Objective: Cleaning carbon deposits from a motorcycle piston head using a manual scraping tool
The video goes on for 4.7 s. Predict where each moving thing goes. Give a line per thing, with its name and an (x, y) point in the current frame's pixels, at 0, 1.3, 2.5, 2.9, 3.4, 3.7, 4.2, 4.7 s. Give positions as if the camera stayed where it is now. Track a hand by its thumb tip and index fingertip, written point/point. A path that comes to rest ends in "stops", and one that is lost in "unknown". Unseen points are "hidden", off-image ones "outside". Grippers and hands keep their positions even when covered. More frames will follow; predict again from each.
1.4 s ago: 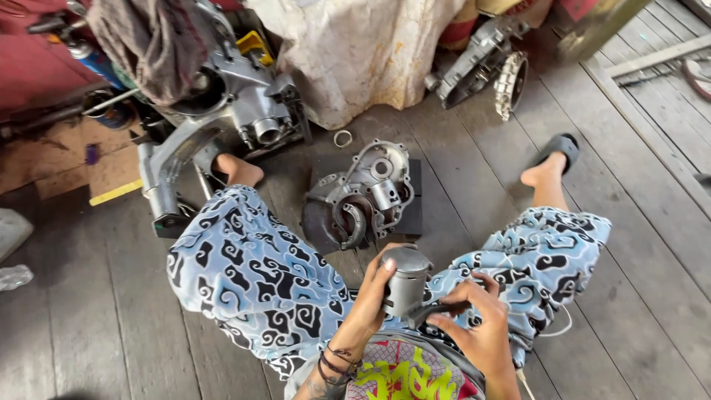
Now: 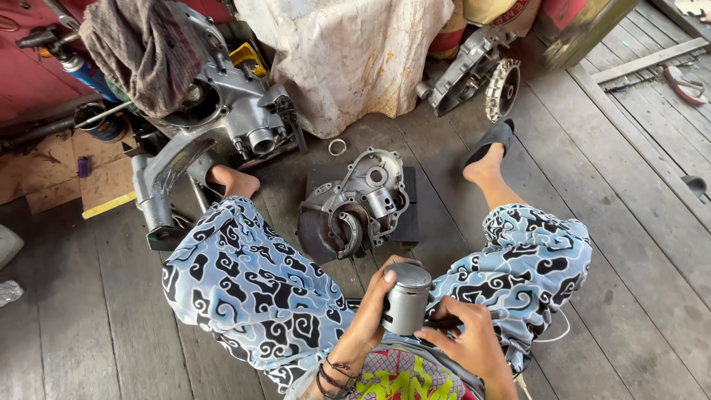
gray metal piston: (405, 299) (392, 290) (392, 296) stops
black-handled wire brush: (451, 323) (456, 305) (450, 318) (442, 329) (447, 325) (444, 330) (455, 313) (448, 326)
left hand: (395, 273)/(418, 269) (387, 271)/(398, 260) stops
right hand: (419, 335)/(438, 328) (432, 303)/(452, 313) (425, 319)/(445, 326) (417, 333)/(439, 335) (421, 328)/(440, 333) (417, 335)/(439, 335) (431, 313)/(452, 322) (419, 331)/(440, 335)

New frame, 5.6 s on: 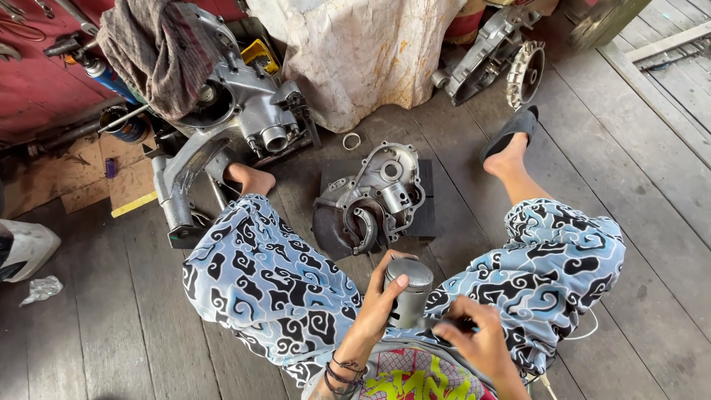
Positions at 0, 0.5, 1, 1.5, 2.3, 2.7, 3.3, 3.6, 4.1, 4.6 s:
gray metal piston: (408, 292) (410, 294) (405, 291) (402, 287) (407, 258) (403, 260) (403, 274) (400, 267) (398, 265) (391, 262)
black-handled wire brush: (462, 324) (460, 330) (467, 316) (469, 287) (469, 286) (475, 286) (476, 280) (471, 286) (459, 295) (450, 299)
left hand: (408, 279)/(415, 263) (408, 280)/(416, 264) (401, 274)/(413, 261) (388, 265)/(411, 256) (408, 268)/(399, 214) (418, 285)/(400, 231) (391, 258)/(407, 235) (389, 253)/(398, 225) (391, 253)/(394, 225) (385, 250)/(386, 224)
right hand: (432, 328)/(452, 333) (429, 334)/(454, 335) (438, 316)/(456, 324) (443, 293)/(460, 291) (440, 291)/(458, 292) (445, 284)/(470, 292) (446, 281)/(465, 285) (442, 286)/(461, 291) (427, 298)/(450, 302) (419, 305)/(449, 304)

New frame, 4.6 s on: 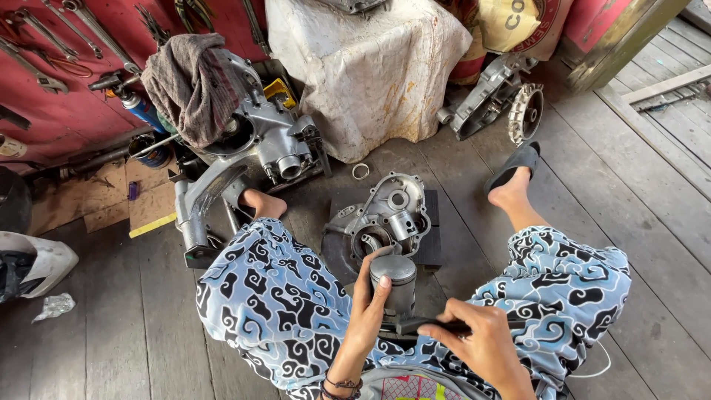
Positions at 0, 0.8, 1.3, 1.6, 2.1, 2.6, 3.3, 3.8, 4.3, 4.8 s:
black-handled wire brush: (453, 327) (456, 333) (457, 323) (458, 318) (449, 322) (455, 310) (445, 319) (455, 308) (461, 300) (450, 293)
left hand: (389, 276)/(391, 251) (379, 271)/(398, 254) (378, 274)/(404, 260) (379, 268)/(411, 258) (388, 273)/(403, 255) (383, 275)/(397, 253) (393, 278)/(397, 253) (395, 282)/(396, 256) (382, 274)/(405, 257) (373, 262)/(402, 246)
right hand: (423, 332)/(452, 331) (423, 338)/(457, 342) (431, 327)/(453, 330) (432, 331)/(449, 322) (424, 340)/(445, 327) (436, 327)/(454, 313) (424, 341)/(442, 321) (437, 328)/(455, 314) (441, 323)/(456, 307) (430, 311)/(449, 301)

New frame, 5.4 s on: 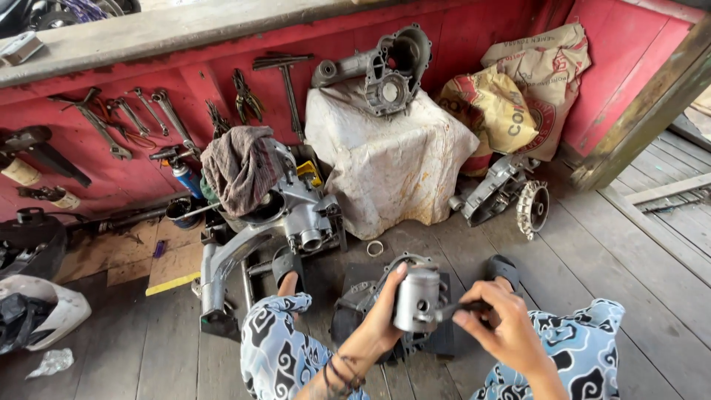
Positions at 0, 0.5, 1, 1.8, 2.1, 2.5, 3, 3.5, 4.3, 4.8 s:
gray metal piston: (418, 299) (411, 224) (406, 220) (411, 223) (412, 219) (418, 217) (418, 219) (407, 222) stops
black-handled wire brush: (470, 306) (457, 212) (468, 195) (471, 190) (469, 199) (472, 200) (480, 195) (449, 209) (456, 205) (462, 201)
left hand: (401, 266)/(434, 269) (395, 196)/(421, 210) (386, 200)/(416, 204) (394, 202)/(409, 202) (396, 203)/(415, 200) (401, 202)/(417, 198) (400, 203)/(416, 199) (392, 206)/(417, 200) stops
right hand: (454, 316)/(462, 313) (461, 203)/(449, 199) (465, 188)/(449, 187) (472, 186)/(460, 195) (475, 193)/(464, 199) (476, 196)/(463, 204) (484, 189)/(473, 198) (446, 208)/(437, 220) (452, 202)/(445, 218) (455, 199)/(449, 213)

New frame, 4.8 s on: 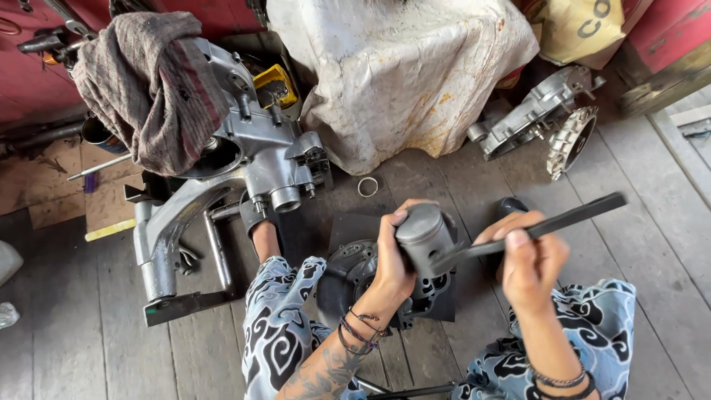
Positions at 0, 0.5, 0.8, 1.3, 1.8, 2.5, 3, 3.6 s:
gray metal piston: (425, 239) (418, 238) (416, 235) (415, 240) (410, 253) (415, 252) (424, 262) (422, 265)
black-handled wire brush: (527, 232) (520, 230) (522, 229) (488, 242) (521, 231) (494, 245) (514, 232) (509, 239)
left hand: (404, 211)/(437, 203) (392, 210)/(426, 201) (387, 209)/(421, 199) (385, 217)/(419, 208) (377, 211)/(416, 218) (387, 209)/(425, 223) (398, 203)/(444, 232) (397, 205)/(440, 239)
right hand: (516, 228)/(497, 242) (513, 228)/(494, 239) (518, 225)/(497, 240) (480, 242)/(464, 257) (528, 219)/(509, 233) (488, 246)/(471, 261) (522, 225)/(499, 237) (509, 237)/(487, 250)

